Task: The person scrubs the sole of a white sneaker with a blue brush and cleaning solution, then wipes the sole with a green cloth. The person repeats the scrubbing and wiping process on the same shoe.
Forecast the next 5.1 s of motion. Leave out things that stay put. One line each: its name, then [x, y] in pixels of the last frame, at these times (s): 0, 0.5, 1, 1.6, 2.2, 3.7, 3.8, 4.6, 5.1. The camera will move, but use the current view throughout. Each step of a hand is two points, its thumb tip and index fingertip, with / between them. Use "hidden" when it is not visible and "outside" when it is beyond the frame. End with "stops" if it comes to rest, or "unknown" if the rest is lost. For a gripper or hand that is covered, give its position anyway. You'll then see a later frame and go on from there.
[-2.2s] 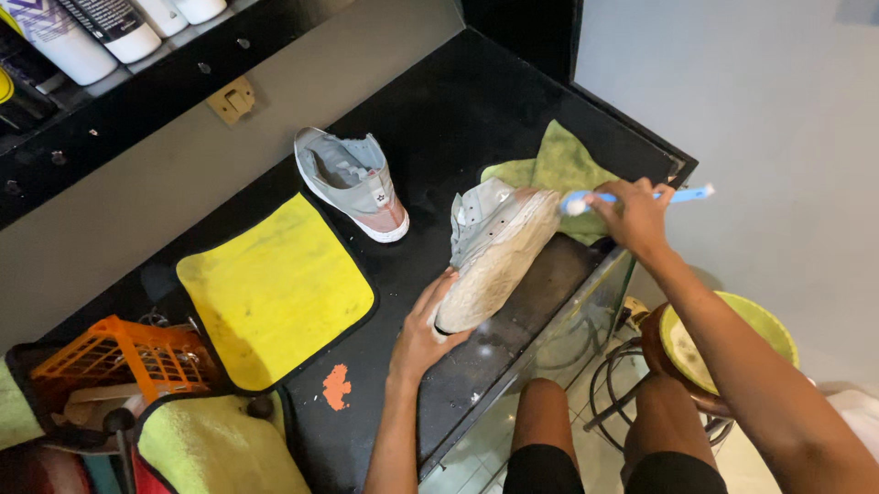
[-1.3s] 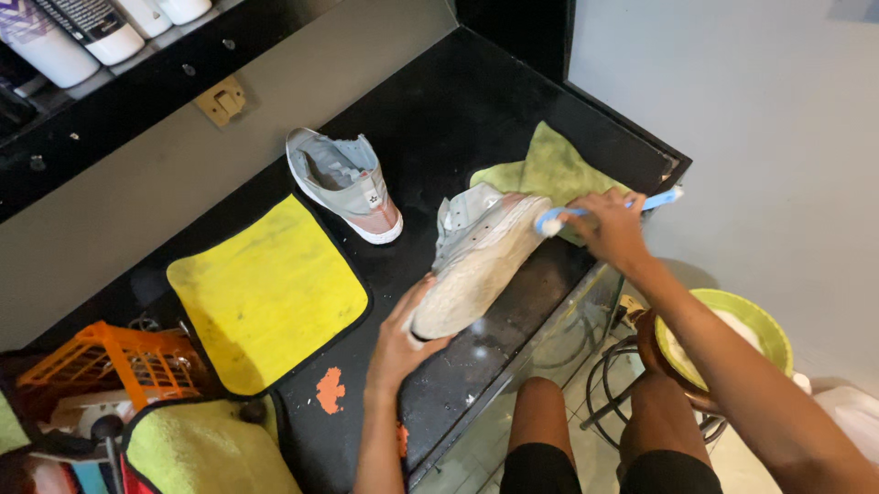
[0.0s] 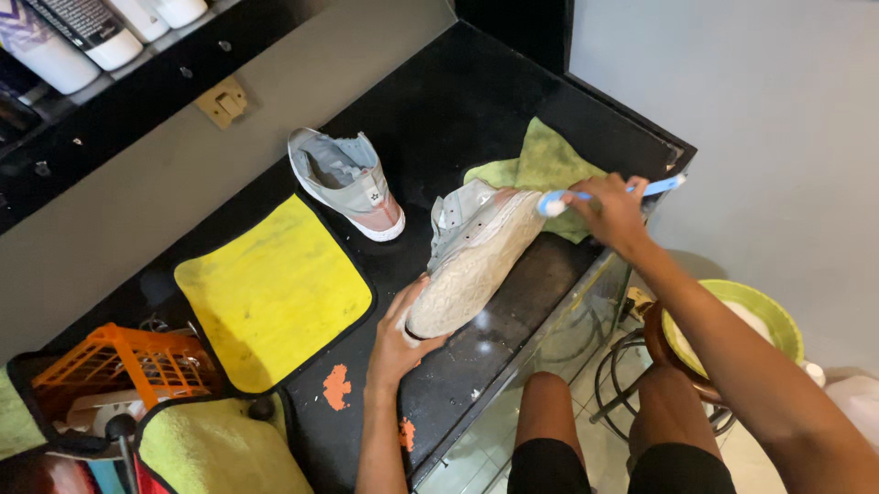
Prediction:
blue long-handled brush: [613, 195] [617, 201] [607, 208] [592, 204] [573, 217] [571, 216] [594, 202] [554, 238] [600, 193]
right hand: [567, 201]/[569, 193] [568, 207]/[571, 201] [562, 223]/[564, 211] [551, 223]/[552, 205] [525, 236]/[530, 229] [523, 239]/[534, 230] [544, 217]/[553, 209] [508, 262]/[516, 250] [556, 207]/[560, 196]

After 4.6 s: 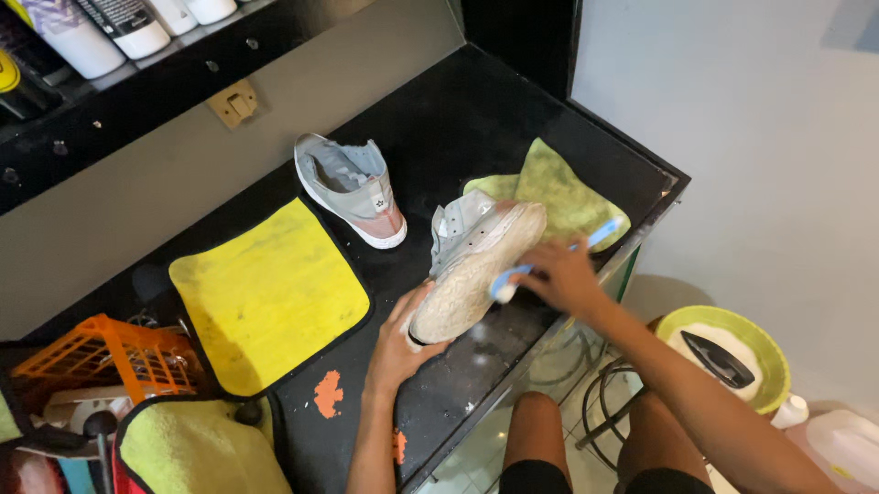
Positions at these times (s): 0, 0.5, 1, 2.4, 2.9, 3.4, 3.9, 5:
blue long-handled brush: [556, 257] [602, 215] [581, 236] [572, 263] [541, 287] [546, 282] [533, 280] [536, 260]
right hand: [510, 278]/[518, 267] [558, 226]/[562, 216] [535, 250]/[544, 243] [526, 274]/[534, 264] [490, 307]/[500, 299] [492, 295]/[502, 286] [478, 300]/[491, 289] [467, 287]/[488, 274]

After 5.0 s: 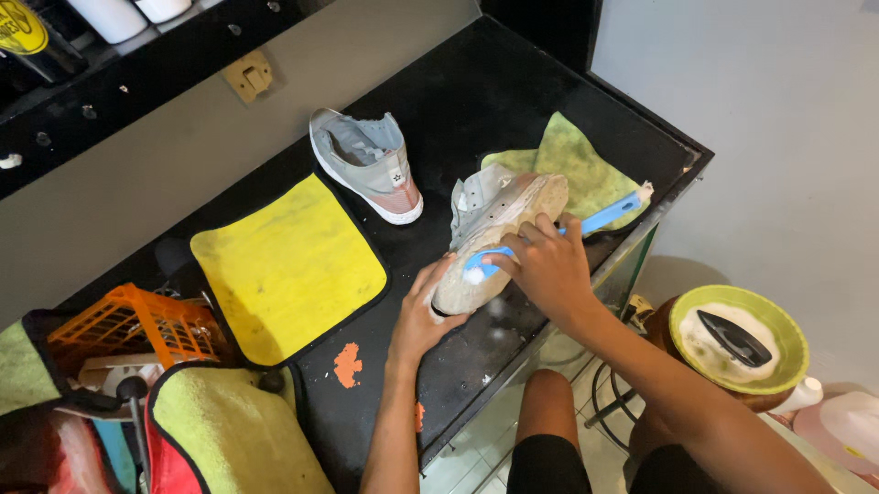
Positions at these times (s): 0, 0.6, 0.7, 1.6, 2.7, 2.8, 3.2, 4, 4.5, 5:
blue long-handled brush: [559, 233] [540, 248] [525, 263] [522, 258] [577, 253] [583, 242] [628, 206] [604, 227] [622, 218] [631, 196]
right hand: [489, 260]/[509, 248] [485, 274]/[494, 265] [465, 295]/[480, 281] [468, 284]/[481, 271] [527, 274]/[533, 259] [535, 266]/[538, 251] [580, 201]/[582, 196] [553, 242]/[561, 233] [573, 217]/[583, 211] [582, 185]/[588, 187]

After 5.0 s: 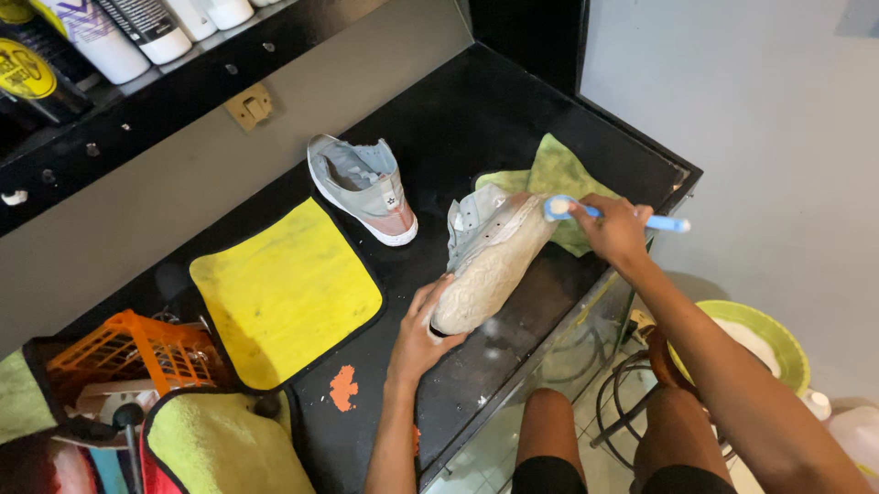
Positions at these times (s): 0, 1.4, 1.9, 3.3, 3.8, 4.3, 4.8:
blue long-handled brush: [618, 217] [628, 226] [613, 228] [626, 217] [593, 234] [546, 266] [555, 262]
right hand: [570, 207]/[577, 208] [584, 223]/[587, 219] [571, 237]/[575, 228] [581, 217]/[585, 209] [546, 247]/[552, 239] [492, 290]/[503, 283] [501, 288]/[515, 279]

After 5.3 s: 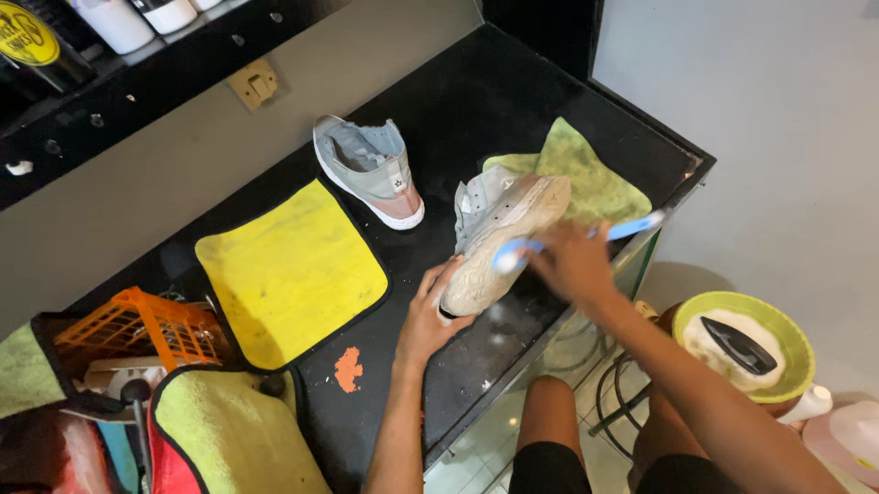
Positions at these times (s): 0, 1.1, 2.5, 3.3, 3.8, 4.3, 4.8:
blue long-handled brush: [578, 237] [587, 225] [563, 250] [529, 271] [597, 228] [570, 254] [599, 250]
right hand: [522, 255]/[536, 244] [537, 236]/[549, 229] [503, 267]/[516, 258] [475, 297]/[483, 285] [548, 227]/[558, 224] [521, 271]/[526, 259] [546, 253]/[555, 244]

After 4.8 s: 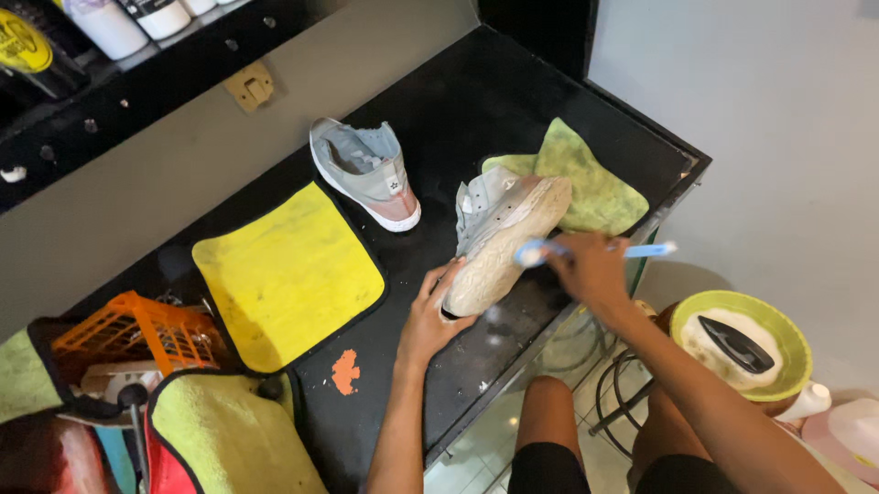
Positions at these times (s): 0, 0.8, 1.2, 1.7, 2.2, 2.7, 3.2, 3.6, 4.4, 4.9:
blue long-handled brush: [596, 251] [590, 250] [578, 245] [597, 239] [598, 236] [545, 266] [572, 248] [582, 245] [584, 239] [586, 236]
right hand: [543, 254]/[552, 245] [542, 244]/[552, 238] [531, 256]/[540, 248] [543, 254]/[550, 247] [545, 238]/[554, 233] [492, 286]/[502, 275] [517, 262]/[528, 255] [527, 255]/[540, 249] [530, 245]/[543, 240] [528, 246]/[541, 239]

